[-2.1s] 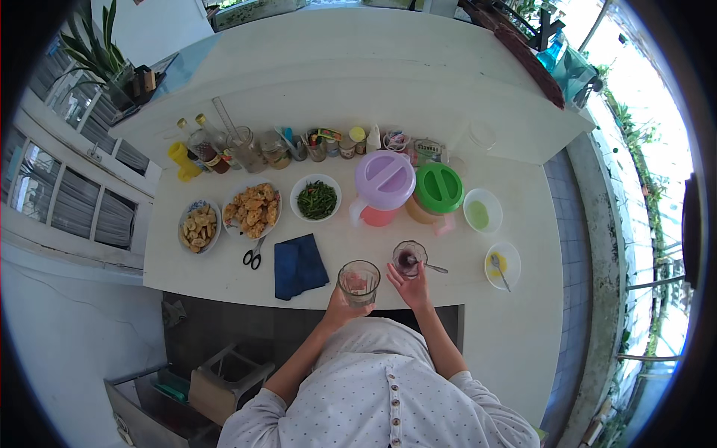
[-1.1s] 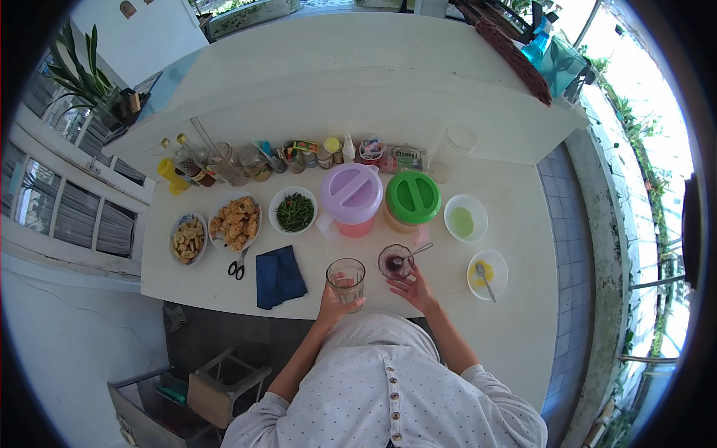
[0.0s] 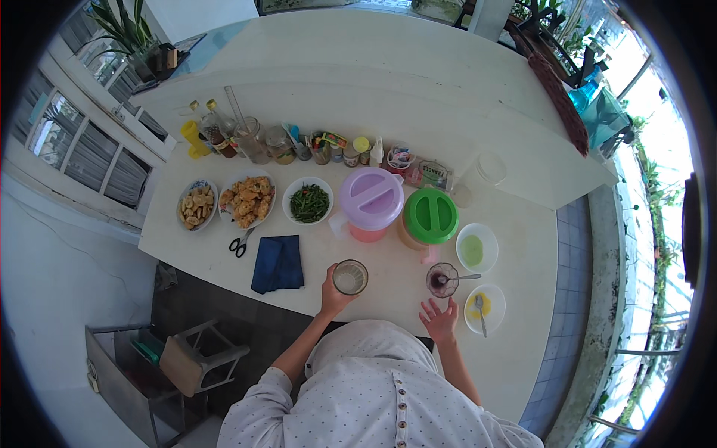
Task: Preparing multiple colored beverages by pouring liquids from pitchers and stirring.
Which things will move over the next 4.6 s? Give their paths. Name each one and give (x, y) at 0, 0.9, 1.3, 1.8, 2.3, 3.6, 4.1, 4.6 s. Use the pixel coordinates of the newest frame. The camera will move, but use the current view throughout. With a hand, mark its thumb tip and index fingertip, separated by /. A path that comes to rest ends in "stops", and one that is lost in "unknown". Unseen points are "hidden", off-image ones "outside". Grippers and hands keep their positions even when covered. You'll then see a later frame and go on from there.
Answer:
clear ribbed drinking glass: (350, 278) (316, 271) (309, 262) (308, 262) (327, 251) stops
plastic pitcher of pink drink: (370, 212) (370, 212) (370, 209) (387, 251) (390, 294) (386, 299) stops
round lilac pitcher lid: (372, 196) (372, 196) (375, 197) (394, 244) (398, 295) (415, 301) (417, 300) (402, 300)
left hand: (360, 292)/(339, 264) (336, 285)/(321, 257) (333, 276)/(312, 249) (333, 277)/(313, 250) (347, 273)/(331, 239) (349, 311)/(347, 295) (342, 304)/(339, 292) (342, 310)/(340, 298)
right hand: (452, 301)/(446, 295) (409, 258)/(423, 255) (355, 219)/(347, 216) (408, 274)/(400, 295) (411, 324)/(406, 342) (422, 315)/(428, 295) (432, 314)/(426, 294) (418, 313)/(413, 297)

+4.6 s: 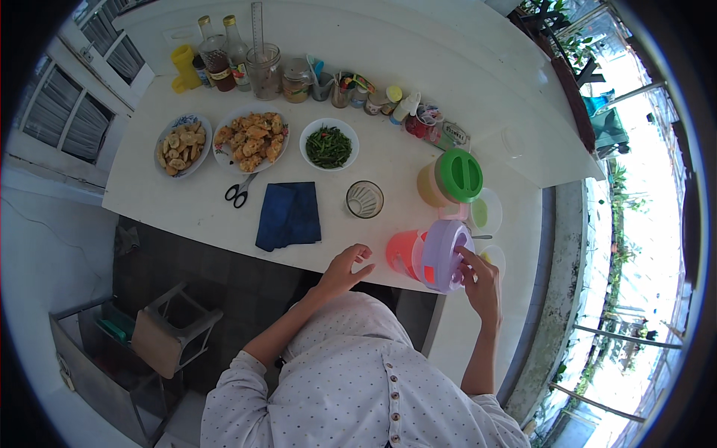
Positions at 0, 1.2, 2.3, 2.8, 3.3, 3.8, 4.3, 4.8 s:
round lilac pitcher lid: (449, 255) (449, 258) (444, 258) (443, 258) (440, 258) (433, 260) (433, 260) (423, 252)
left hand: (373, 267)/(368, 254) (374, 267)/(369, 254) (380, 266)/(375, 253) (382, 263)/(377, 251) (386, 261)/(382, 249) (402, 244)/(399, 232) (418, 277)/(427, 238) (398, 266)/(405, 227)
right hand: (463, 269)/(460, 253) (460, 268)/(463, 246) (455, 268)/(453, 247) (455, 267)/(452, 246) (456, 269)/(461, 249) (465, 269)/(451, 270) (457, 280)/(454, 283) (456, 266)/(456, 285)

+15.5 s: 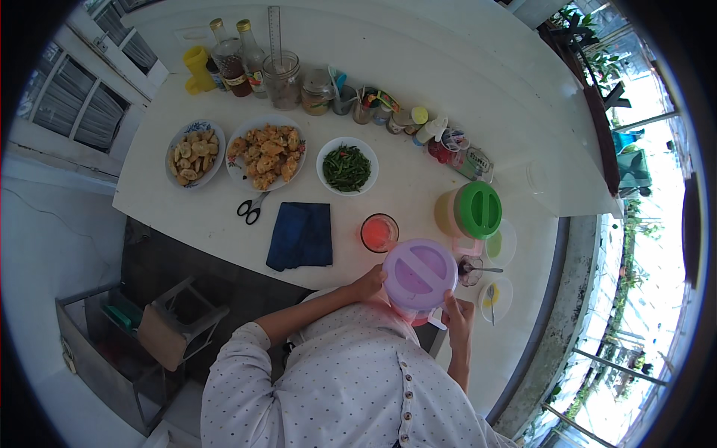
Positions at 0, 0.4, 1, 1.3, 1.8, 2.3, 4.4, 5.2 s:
plastic pitcher of pink drink: (418, 286) (418, 285) (418, 286) (418, 286) (417, 285) (417, 285) (427, 295) (437, 233)
round lilac pitcher lid: (420, 273) (419, 273) (419, 274) (419, 274) (418, 273) (418, 271) (439, 293) (455, 233)
right hand: (448, 291)/(444, 317) (450, 289)/(445, 318) (448, 289)/(445, 318) (447, 289)/(445, 317) (447, 289)/(447, 317) (446, 288)/(446, 317) (449, 322)/(437, 324) (460, 261)/(449, 263)

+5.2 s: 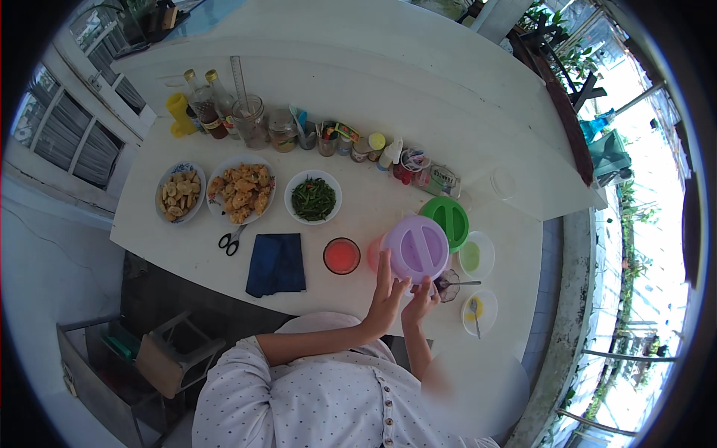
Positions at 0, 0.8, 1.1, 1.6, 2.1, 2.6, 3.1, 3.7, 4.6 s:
clear ribbed drinking glass: (342, 255) (342, 255) (342, 255) (356, 288) (390, 408) outside outside outside outside
plastic pitcher of pink drink: (404, 252) (386, 210) stops
round lilac pitcher lid: (417, 249) (400, 196) stops
left hand: (405, 279)/(386, 249) (353, 312)/(348, 290) (328, 307)/(322, 294) (311, 299)/(310, 296) (378, 363)/(377, 358) outside outside (425, 446)/(426, 442) (429, 434)/(444, 427)
right hand: (428, 276)/(420, 280) (413, 244)/(416, 241) (332, 274)/(365, 256) (337, 288)/(364, 272) (368, 384)/(393, 385) outside outside outside (467, 442)/outside

